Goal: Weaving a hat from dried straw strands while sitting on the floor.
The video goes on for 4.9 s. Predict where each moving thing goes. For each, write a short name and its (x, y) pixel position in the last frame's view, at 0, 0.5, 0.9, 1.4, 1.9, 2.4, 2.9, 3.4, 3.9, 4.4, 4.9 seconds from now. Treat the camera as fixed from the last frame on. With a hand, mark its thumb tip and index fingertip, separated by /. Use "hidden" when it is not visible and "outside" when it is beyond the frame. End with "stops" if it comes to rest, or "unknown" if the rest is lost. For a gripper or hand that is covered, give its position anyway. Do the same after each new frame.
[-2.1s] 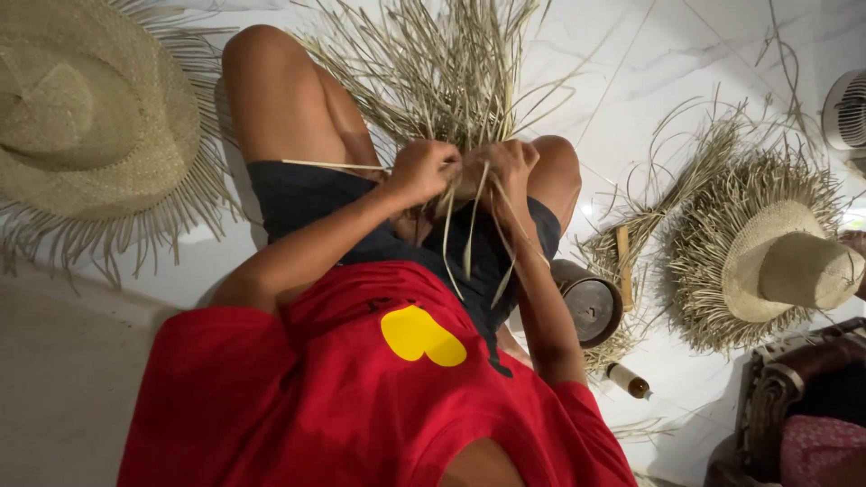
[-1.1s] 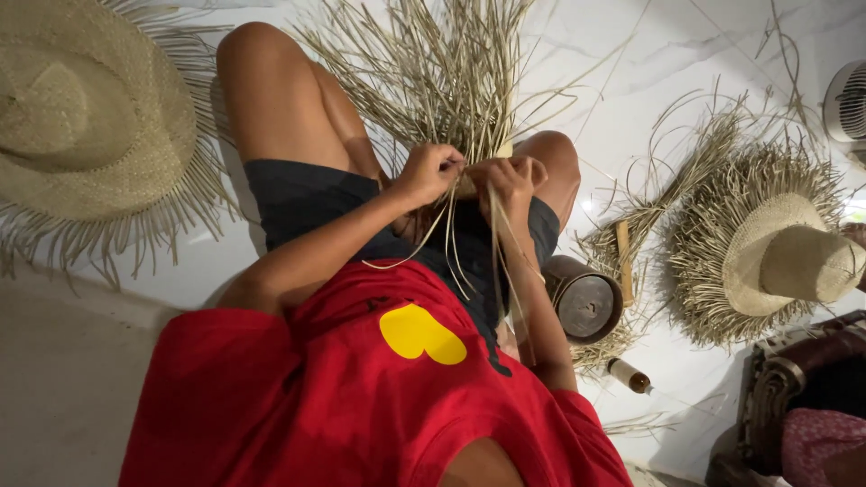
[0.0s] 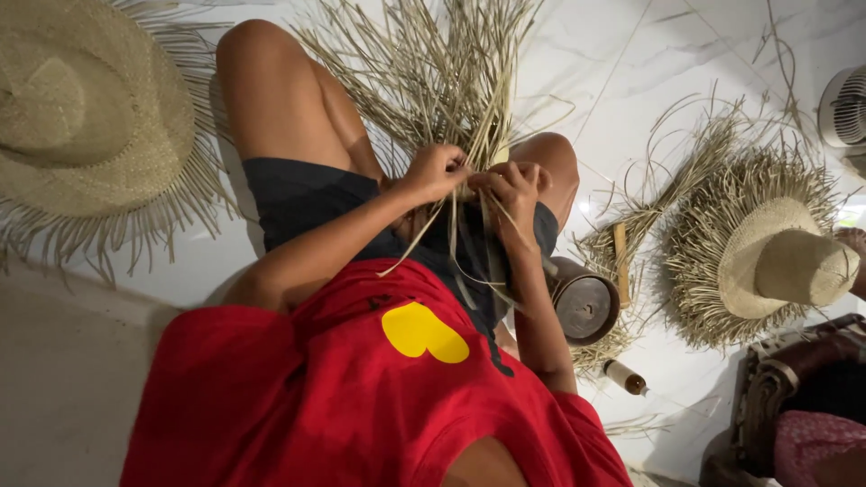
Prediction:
left hand: (470, 168)/(467, 166) (469, 163)/(457, 171) (473, 173)/(464, 177) (473, 173)/(455, 182) (474, 175)/(456, 183) (471, 175)/(467, 167) (478, 169)/(463, 162) (480, 175)/(466, 172) (470, 155)/(439, 173) (454, 179)/(448, 168) (447, 172)/(444, 170)
right hand: (479, 173)/(479, 190) (471, 171)/(475, 190) (478, 169)/(488, 175) (488, 165)/(486, 178) (482, 171)/(479, 177) (475, 169)/(484, 166) (473, 203)/(473, 200) (486, 176)/(484, 176) (462, 199)/(461, 192) (470, 177)/(469, 196) (471, 177)/(468, 194)

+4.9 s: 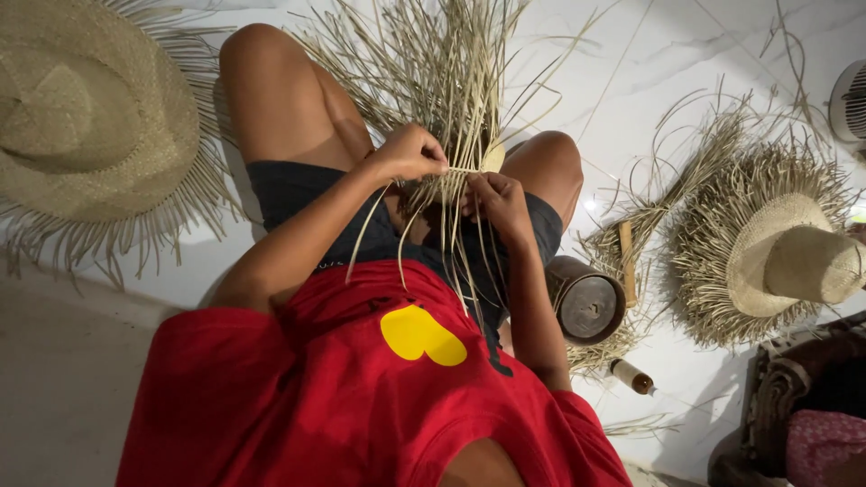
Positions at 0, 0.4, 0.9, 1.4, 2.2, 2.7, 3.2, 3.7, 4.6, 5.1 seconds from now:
left hand: (448, 170)/(445, 168) (446, 167)/(446, 167) (451, 167)/(452, 167) (456, 164)/(450, 156) (467, 171)/(469, 168) (468, 172)/(470, 166) (470, 175)/(469, 168) (467, 172)/(466, 169) (470, 170)/(466, 168) (473, 171)/(468, 161)
right hand: (472, 175)/(469, 192) (463, 185)/(462, 166) (461, 160)/(453, 170) (464, 168)/(472, 169) (474, 169)/(486, 175) (466, 165)/(483, 169) (486, 164)/(490, 180) (480, 171)/(489, 193) (475, 174)/(489, 189) (475, 172)/(483, 170)

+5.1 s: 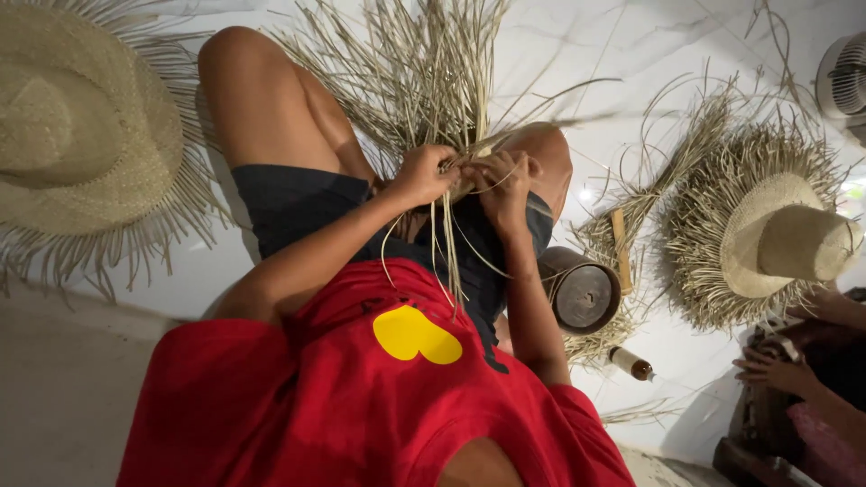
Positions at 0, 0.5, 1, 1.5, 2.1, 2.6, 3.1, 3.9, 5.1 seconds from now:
left hand: (460, 169)/(455, 158) (463, 175)/(453, 171) (456, 162)/(456, 160) (468, 167)/(459, 166) (463, 155)/(450, 169) (448, 165)/(436, 165) (440, 171)/(436, 163) (444, 168)/(444, 163) (448, 166)/(451, 162)
right hand: (461, 170)/(469, 167) (466, 167)/(474, 166) (465, 178)/(471, 179) (495, 172)/(497, 166) (435, 196)/(434, 188) (456, 171)/(458, 189) (459, 174)/(458, 190) (450, 163)/(459, 166) (451, 165)/(462, 172)

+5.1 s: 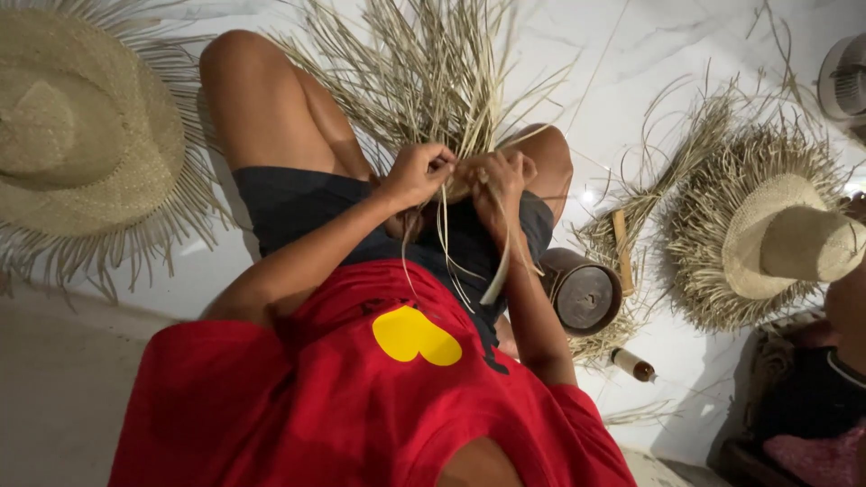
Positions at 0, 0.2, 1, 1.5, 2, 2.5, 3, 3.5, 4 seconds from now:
left hand: (454, 166)/(457, 163) (456, 169)/(459, 164) (455, 165)/(454, 162) (456, 163)/(454, 165) (456, 168)/(451, 170) (460, 169)/(445, 176) stops
right hand: (457, 165)/(468, 173) (461, 166)/(471, 169) (449, 188)/(454, 181) (461, 172)/(472, 187) (459, 171)/(473, 176) (468, 163)/(477, 171) (462, 165)/(474, 175) (462, 175)/(463, 177) (472, 161)/(477, 172)

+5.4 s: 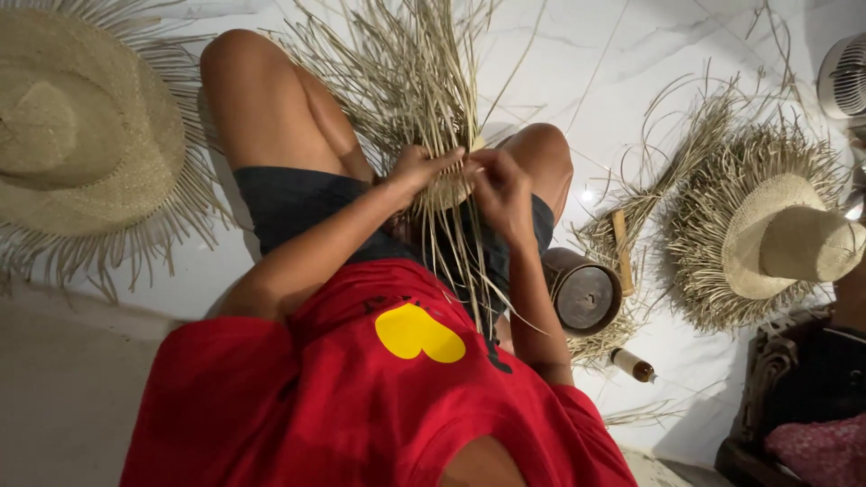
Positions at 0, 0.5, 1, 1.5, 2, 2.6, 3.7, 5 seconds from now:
left hand: (464, 149)/(425, 170) (441, 178)/(431, 172) (431, 175)/(427, 173) (437, 174)/(434, 171) (432, 169)/(434, 169) (444, 170)/(443, 167) (449, 172)/(446, 166) (450, 175)/(435, 181)
right hand: (461, 176)/(462, 178) (455, 179)/(458, 195) (456, 177)/(454, 197) (440, 178)/(445, 170) (440, 180)/(439, 182) (449, 162)/(459, 177) (445, 184)/(463, 190) (457, 168)/(468, 178)

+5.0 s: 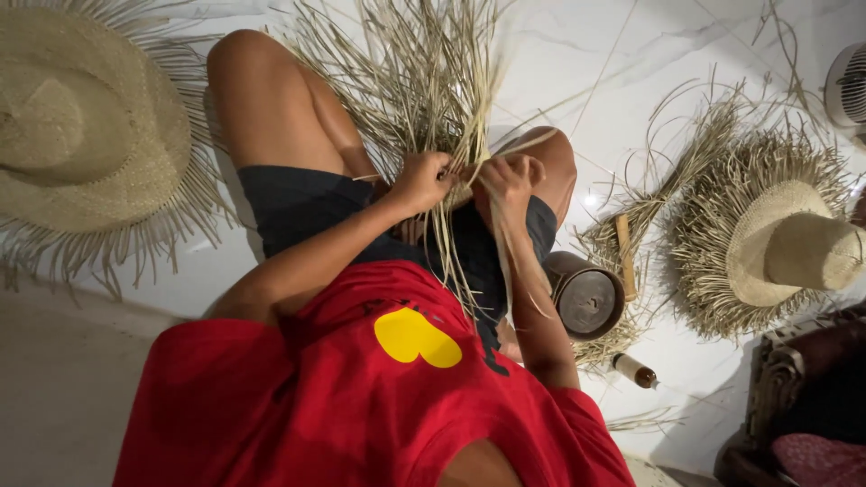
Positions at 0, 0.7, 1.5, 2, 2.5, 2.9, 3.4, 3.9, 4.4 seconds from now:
partly woven straw hat with loose strands: (438, 119) (436, 119) (435, 120) (433, 119) (442, 118) (451, 114) (453, 99) (464, 94) (461, 99)
left hand: (456, 175)/(441, 181) (455, 169)/(440, 178) (462, 172)/(446, 178) (454, 171)/(446, 166) (453, 164)/(436, 177) (468, 163)/(467, 159) (462, 157)/(449, 141) (473, 161)/(464, 156) (470, 162)/(448, 165)
right hand: (463, 169)/(474, 178) (459, 180)/(463, 191) (464, 171)/(475, 183) (463, 185)/(459, 185) (470, 176)/(467, 175) (485, 152)/(493, 153) (479, 158)/(491, 156) (476, 172)/(482, 178) (485, 166)/(490, 168)

